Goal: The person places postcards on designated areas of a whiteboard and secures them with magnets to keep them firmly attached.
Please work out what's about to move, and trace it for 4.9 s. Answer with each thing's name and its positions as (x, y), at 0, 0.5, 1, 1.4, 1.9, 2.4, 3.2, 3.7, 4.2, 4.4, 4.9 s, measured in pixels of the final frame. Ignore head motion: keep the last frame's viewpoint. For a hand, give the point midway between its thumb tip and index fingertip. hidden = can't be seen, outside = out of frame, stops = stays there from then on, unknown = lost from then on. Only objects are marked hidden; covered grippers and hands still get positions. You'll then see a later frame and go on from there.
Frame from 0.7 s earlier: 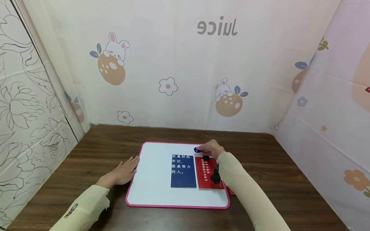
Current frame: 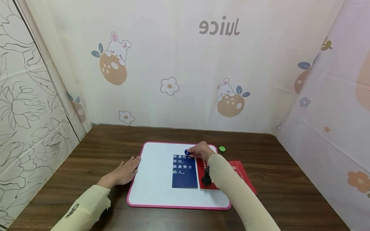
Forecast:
right hand: (194, 150) (192, 151) (191, 152) (190, 152) (190, 152) (190, 153) (196, 150) (203, 148) (211, 147) (214, 148) (223, 153)

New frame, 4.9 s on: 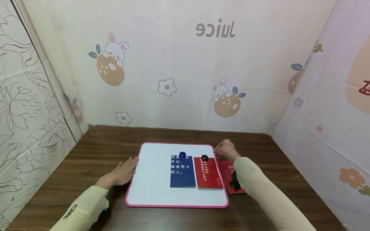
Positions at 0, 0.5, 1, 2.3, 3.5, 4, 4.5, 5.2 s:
red postcard with four large characters: (232, 176) (232, 176) (232, 176) (235, 177) (233, 176) (233, 175) (235, 172) (234, 168)
right hand: (220, 152) (230, 155) (239, 160) (250, 170) (248, 171) (248, 169) (249, 166) (246, 163)

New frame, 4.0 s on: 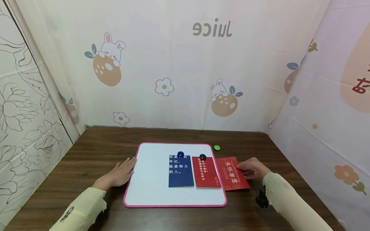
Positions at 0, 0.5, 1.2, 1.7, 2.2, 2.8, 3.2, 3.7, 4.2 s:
red postcard with four large characters: (232, 173) (233, 171) (231, 167) (223, 167) (216, 166) (206, 165) (198, 164) (187, 164) (175, 163)
right hand: (246, 168) (247, 165) (244, 162) (237, 162) (229, 160) (219, 158) (210, 157) (200, 156) (189, 156)

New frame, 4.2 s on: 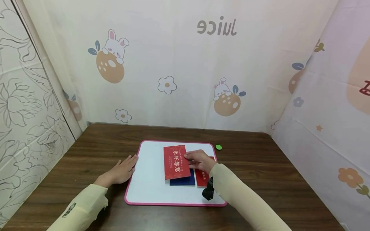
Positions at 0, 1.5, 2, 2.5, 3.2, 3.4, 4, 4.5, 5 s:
red postcard with four large characters: (176, 162) (158, 164) (156, 166) stops
right hand: (191, 155) (173, 157) (172, 159) (171, 160) (170, 162) (170, 162) (175, 157) (186, 149) (202, 143)

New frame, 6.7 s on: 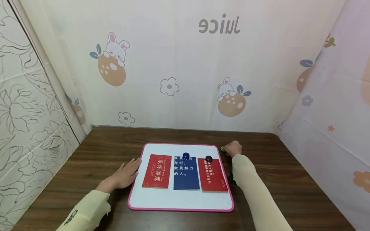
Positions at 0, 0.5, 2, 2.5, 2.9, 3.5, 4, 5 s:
green round magnet: (223, 149) (223, 149) (209, 145) (199, 146) (191, 147) (180, 148) (174, 152) (164, 152)
right hand: (229, 150) (230, 149) (217, 145) (207, 145) (197, 146) (187, 147) (180, 151) (171, 150)

